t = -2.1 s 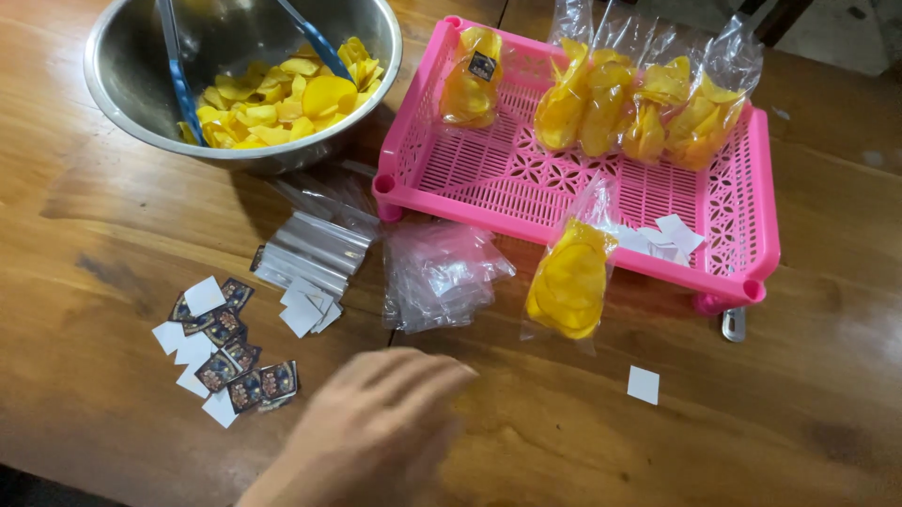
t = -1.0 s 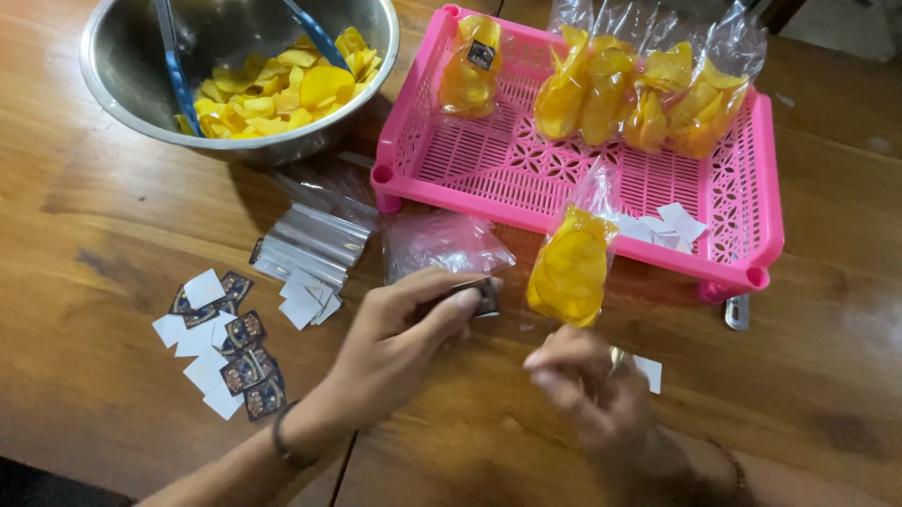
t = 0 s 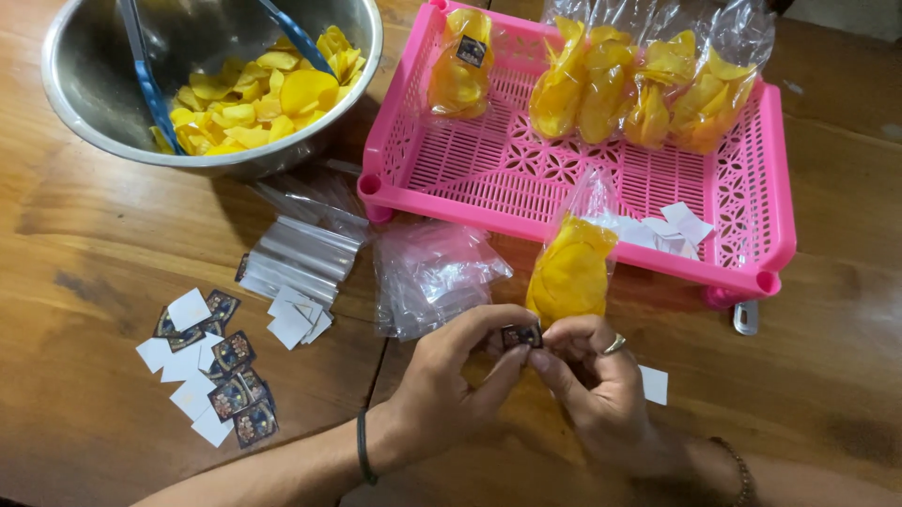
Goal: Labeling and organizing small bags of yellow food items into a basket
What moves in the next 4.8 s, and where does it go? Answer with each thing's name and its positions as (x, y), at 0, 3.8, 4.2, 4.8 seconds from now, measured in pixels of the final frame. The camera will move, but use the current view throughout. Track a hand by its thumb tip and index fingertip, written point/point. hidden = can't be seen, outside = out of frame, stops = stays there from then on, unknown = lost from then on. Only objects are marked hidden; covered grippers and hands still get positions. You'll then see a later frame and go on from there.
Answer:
small black label sticker: (521, 337) hidden (570, 367) (600, 308)
left hand: (521, 349)/(529, 320) (616, 383)/(630, 383) (613, 370)/(626, 370) (546, 341)/(551, 321)

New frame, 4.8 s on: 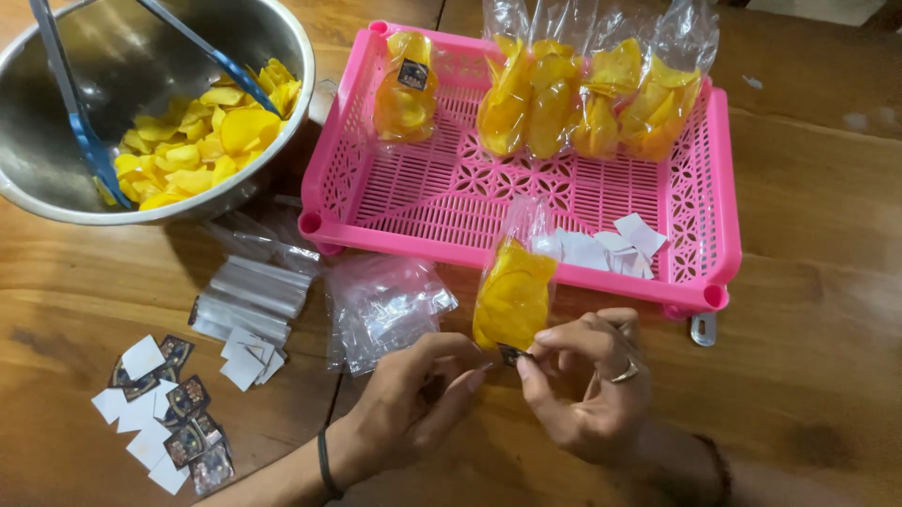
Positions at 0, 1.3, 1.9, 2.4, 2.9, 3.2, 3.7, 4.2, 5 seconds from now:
small black label sticker: (513, 353) (510, 309) (520, 314) (512, 316) (507, 372) (498, 382) (454, 386) (440, 431) (452, 412)
clear bag of yellow chips: (513, 290) (513, 290) (514, 288) (507, 292) (500, 334) (493, 345) (456, 356) (457, 395) (481, 382)
left hand: (475, 381)/(480, 360) (485, 377)/(501, 316) (488, 376)/(497, 315) (482, 373)/(469, 319) (485, 393)/(479, 320) (477, 386)/(484, 326) (455, 409)/(463, 310) (455, 406)/(475, 377) (487, 445)/(484, 354)
right hand: (518, 354)/(542, 345) (513, 328)/(516, 329) (535, 315)/(548, 292) (526, 317)/(555, 278) (516, 370)/(541, 340) (503, 386)/(534, 361) (519, 327)/(520, 310) (510, 375)/(482, 342) (525, 375)/(510, 313)

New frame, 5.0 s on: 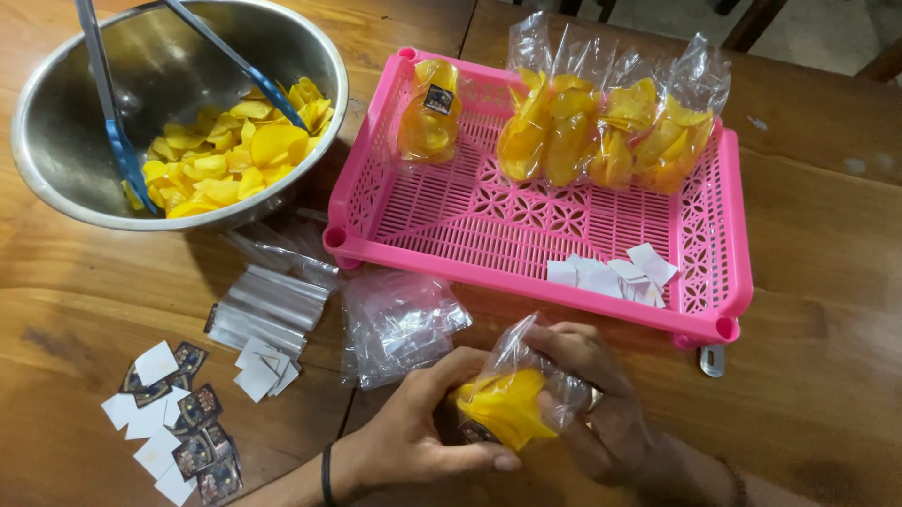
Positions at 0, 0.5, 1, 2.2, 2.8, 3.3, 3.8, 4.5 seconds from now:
small black label sticker: (476, 432) hidden hidden hidden hidden hidden (563, 330) (470, 112)
clear bag of yellow chips: (510, 404) (505, 419) (503, 423) (491, 395) (496, 402) (490, 391) (561, 300) (479, 110)
left hand: (511, 467)/(509, 376) (497, 506)/(502, 352) (513, 476)/(492, 405) (515, 443)/(483, 372) (516, 444)/(493, 384) (516, 443)/(498, 364) (509, 465)/(508, 348) (512, 456)/(501, 341)
right hand: (548, 399)/(536, 337) (557, 402)/(523, 366) (528, 415)/(489, 372) (546, 393)/(538, 332) (505, 438)/(505, 380) (497, 415)/(504, 378) (590, 324)/(591, 300) (481, 102)/(497, 115)

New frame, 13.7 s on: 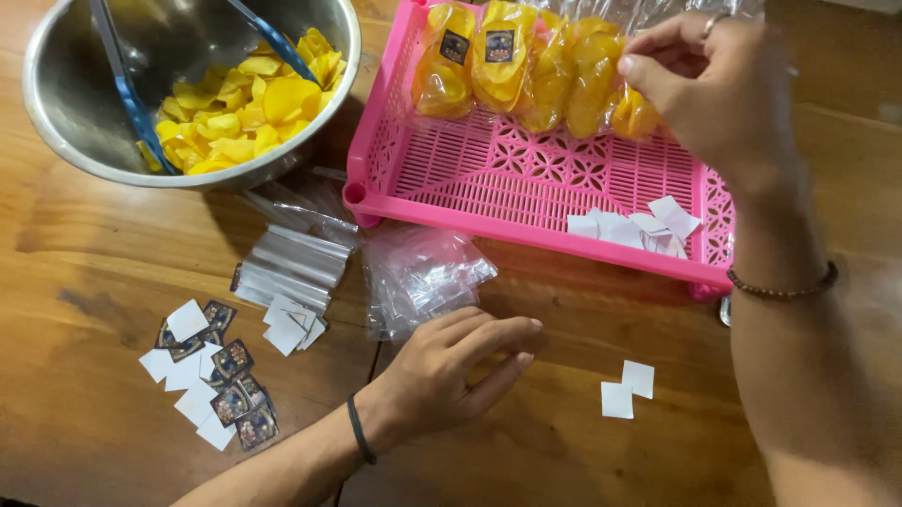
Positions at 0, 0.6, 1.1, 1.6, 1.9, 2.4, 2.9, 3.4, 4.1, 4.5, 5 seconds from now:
clear bag of yellow chips: (547, 77) (575, 79) (610, 82) (538, 332) (511, 348) (539, 378) (527, 364) (538, 364) (542, 360) (546, 379) (542, 385)
left hand: (527, 352)/(535, 328) (517, 349)/(526, 320) (521, 351)/(517, 293) (537, 395)/(532, 324) (542, 400)/(537, 365) (557, 420)/(552, 363) (548, 401)/(539, 327) (549, 401)/(546, 316) (553, 400)/(546, 337) (549, 403)/(545, 337) (546, 416)/(551, 347)

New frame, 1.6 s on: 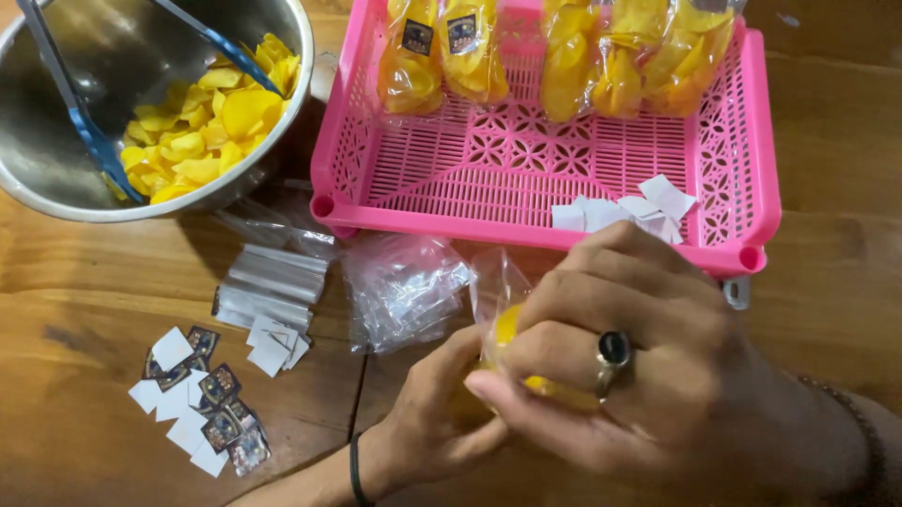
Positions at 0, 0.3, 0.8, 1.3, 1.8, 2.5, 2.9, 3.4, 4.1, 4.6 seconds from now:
clear bag of yellow chips: (507, 345) (480, 365) (510, 396) (500, 379) (511, 378) (514, 375) (521, 393) (515, 402) (497, 354) (502, 347)
left hand: (517, 407)/(506, 334) (520, 415)/(513, 378) (535, 437)/(532, 372) (528, 414)/(517, 334) (528, 415)/(523, 322) (534, 412)/(526, 344) (531, 415)/(524, 344) (527, 430)/(531, 354) (531, 401)/(511, 322) (536, 410)/(511, 310)
right hand: (468, 370)/(515, 369) (479, 419)/(507, 409) (479, 470)/(573, 459) (525, 417)/(479, 356) (544, 427)/(533, 341) (563, 364)/(540, 295) (558, 410)/(507, 316) (550, 418)/(525, 377) (566, 379)/(503, 310) (567, 345)/(576, 330)

